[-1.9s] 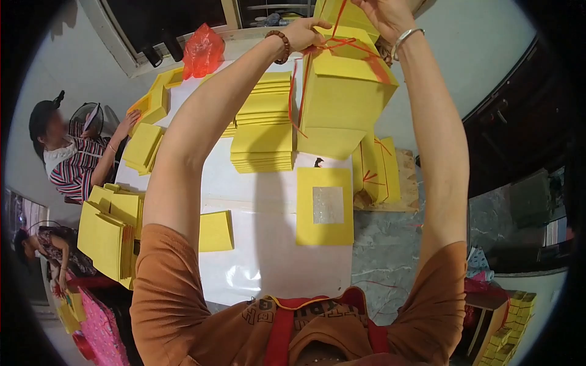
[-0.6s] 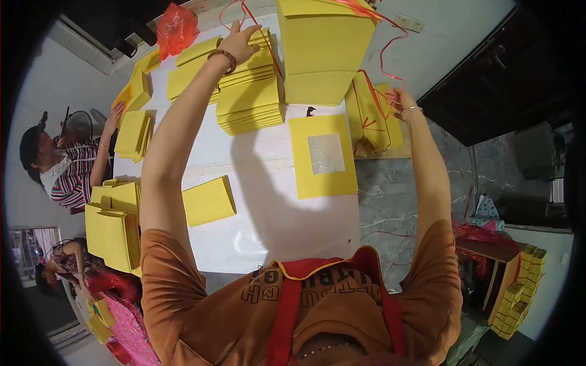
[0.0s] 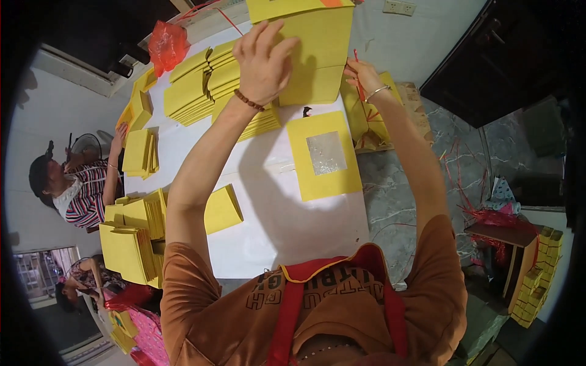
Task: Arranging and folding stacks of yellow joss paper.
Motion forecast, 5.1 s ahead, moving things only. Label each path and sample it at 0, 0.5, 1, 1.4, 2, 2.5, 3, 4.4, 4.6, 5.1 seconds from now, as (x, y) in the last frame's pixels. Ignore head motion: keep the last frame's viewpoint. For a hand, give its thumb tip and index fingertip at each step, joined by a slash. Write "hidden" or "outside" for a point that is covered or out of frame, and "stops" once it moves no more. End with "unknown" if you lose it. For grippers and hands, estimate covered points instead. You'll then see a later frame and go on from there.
red plastic tying string: (359, 78) (368, 68) (377, 67) (372, 71) (365, 68) (334, 61) (328, 61) (277, 71) (277, 71) hidden
thick stack of yellow joss paper with silver foil: (307, 27) (307, 27) (307, 27) (307, 27) (307, 27) (302, 21) (297, 15) (280, 19) (271, 16) (258, 11)
left hand: (283, 58)/(294, 34) (309, 69)/(328, 40) (307, 64)/(326, 34) (304, 63)/(323, 32) (307, 63)/(330, 35) unknown
right hand: (347, 57)/(342, 59) (346, 50)/(338, 53) (349, 47)/(338, 47) (347, 45)/(337, 45) (360, 66)/(360, 66) (328, 74)/(320, 73) (317, 70)/(313, 66) (337, 24)/(306, 25) (323, 23)/(300, 20) (354, 22)/(312, 16)

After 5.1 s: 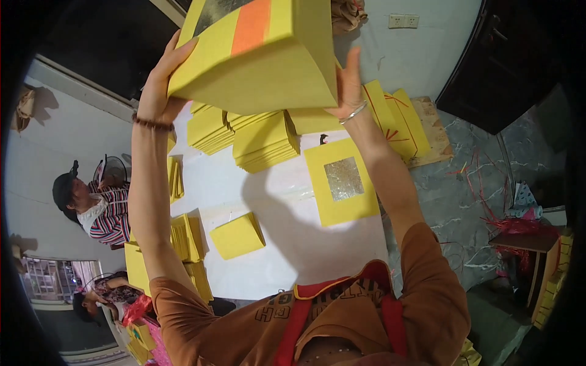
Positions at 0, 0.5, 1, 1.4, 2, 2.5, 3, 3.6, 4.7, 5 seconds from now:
red plastic tying string: hidden hidden hidden hidden hidden hidden hidden hidden (359, 59) (327, 56)
thick stack of yellow joss paper with silver foil: (256, 55) (325, 232) (323, 262) (326, 259) (325, 251) (323, 249) (323, 252) (321, 259) stops
left hand: (190, 41)/(200, 29) (301, 274)/(280, 222) (310, 288)/(296, 256) (314, 285)/(294, 251) (287, 246)/(287, 231) (287, 246)/(301, 238) (287, 246)/(298, 239) (291, 255)/(292, 246) (282, 233)/(285, 227) (264, 178)/(268, 172)
right hand: (349, 49)/(310, 49) (376, 200)/(345, 202) (365, 235)/(347, 237) (361, 233)/(348, 232) (359, 236)/(350, 225) (358, 241)/(352, 228) (376, 212)/(368, 206) (345, 94)/(336, 96) (362, 37)/(358, 40) (309, 43)/(310, 49)

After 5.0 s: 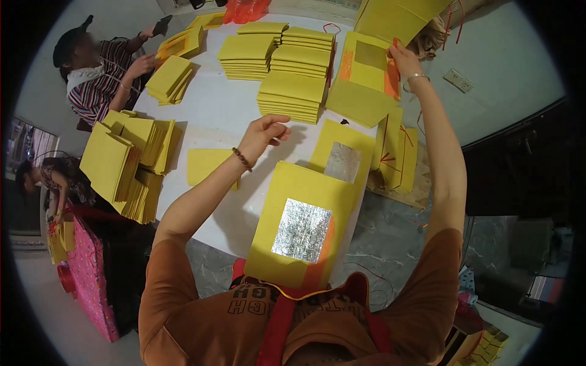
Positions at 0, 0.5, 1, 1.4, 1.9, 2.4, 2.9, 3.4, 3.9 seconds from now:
red plastic tying string: (394, 64) (357, 58) (364, 64) (360, 63) (403, 96) hidden hidden hidden hidden
folded yellow joss paper packet: (210, 167) (210, 167) (210, 167) (210, 167) (210, 167) (210, 167) (210, 167) (223, 163) (241, 163)
left hand: (281, 124)/(286, 122) (270, 141)/(275, 137) (268, 157)/(273, 153) (268, 167)/(273, 162) (269, 184)/(276, 182) (265, 203)/(277, 206) (257, 212)/(255, 187) (233, 182)/(235, 169) (246, 185)/(252, 176)
right hand: (389, 45)/(384, 49) (315, 63)/(314, 60) (329, 98)/(330, 87) (330, 101)/(324, 85) (372, 145)/(369, 133) (344, 223)/(336, 212) (360, 230)/(365, 207) (354, 236)/(360, 210) (356, 243)/(366, 206)

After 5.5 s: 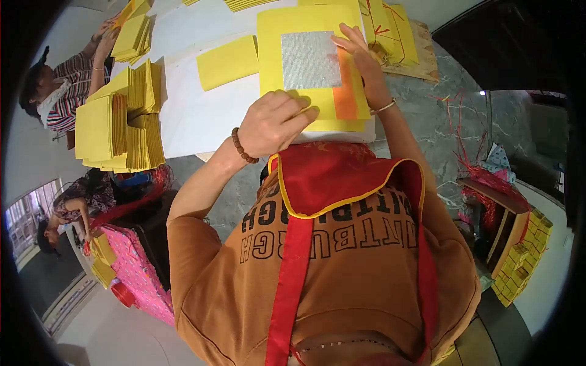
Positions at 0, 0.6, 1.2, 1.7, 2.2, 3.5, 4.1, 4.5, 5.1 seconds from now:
left hand: (303, 121)/(315, 111) (307, 129)/(316, 115) (310, 137)/(319, 105) (309, 138)/(308, 80) (305, 129)/(312, 102) (295, 128)/(313, 106) (308, 126)/(314, 108) (303, 108)/(300, 105) (297, 103)/(297, 103)
right hand: (352, 56)/(335, 41) (348, 60)/(329, 52) (351, 58)/(331, 50) (350, 60)/(339, 34) (362, 49)/(338, 36) (340, 54)/(325, 42) (358, 70)/(340, 57) (361, 74)/(340, 69) (364, 88)/(339, 76)

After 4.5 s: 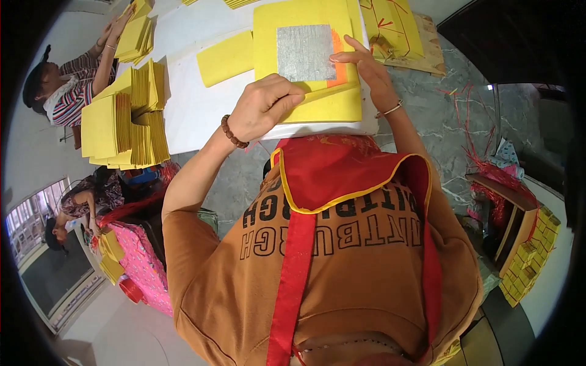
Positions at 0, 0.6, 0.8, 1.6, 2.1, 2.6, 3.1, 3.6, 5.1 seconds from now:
thin batch of yellow foil joss sheets: (305, 57) (304, 57) (303, 56) (305, 55) (305, 56) (313, 78) (315, 66) stops
left hand: (298, 99)/(296, 96) (293, 95)/(293, 95) (295, 95)/(303, 87) (307, 119)/(317, 100) (293, 105)/(298, 72) (272, 104)/(288, 88) (276, 63)/(264, 69) (279, 53)/(263, 64) (329, 95)/(334, 52)
right hand: (357, 64)/(336, 60) (360, 77)/(336, 66) (360, 75)/(335, 65) (355, 71)/(336, 65) (343, 82)/(340, 73) (359, 94)/(355, 89) (359, 73)/(358, 62) (351, 64)/(352, 48) (353, 84)/(354, 68)

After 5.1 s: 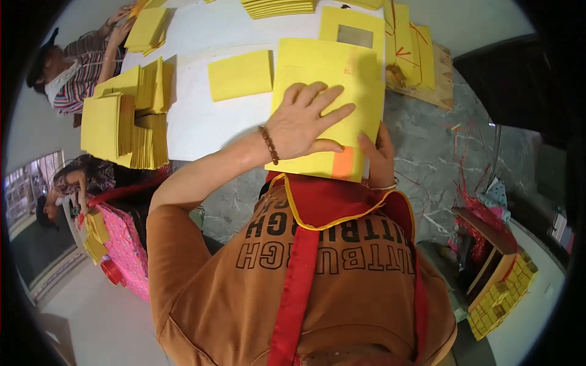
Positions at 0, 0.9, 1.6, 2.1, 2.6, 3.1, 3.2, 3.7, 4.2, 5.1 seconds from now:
thin batch of yellow foil joss sheets: (325, 114) (239, 73) stops
thin batch of yellow foil joss sheets: hidden (324, 104) (324, 104) (324, 104) (324, 103) (324, 103) (324, 101) (325, 103) (322, 135) (321, 117)
left hand: (336, 146)/(351, 104) (236, 85)/(249, 67) (255, 92)/(256, 76) (297, 121)/(304, 101) (316, 161)/(316, 154) (314, 152)/(311, 151) (314, 151)/(312, 150) (290, 165)/(311, 133) (285, 137)/(285, 127) (292, 89)/(284, 88)
right hand: (361, 135)/(365, 116) (354, 142)/(365, 117) (360, 147)/(366, 124) (357, 137)/(353, 129) (365, 132)/(353, 127) unknown

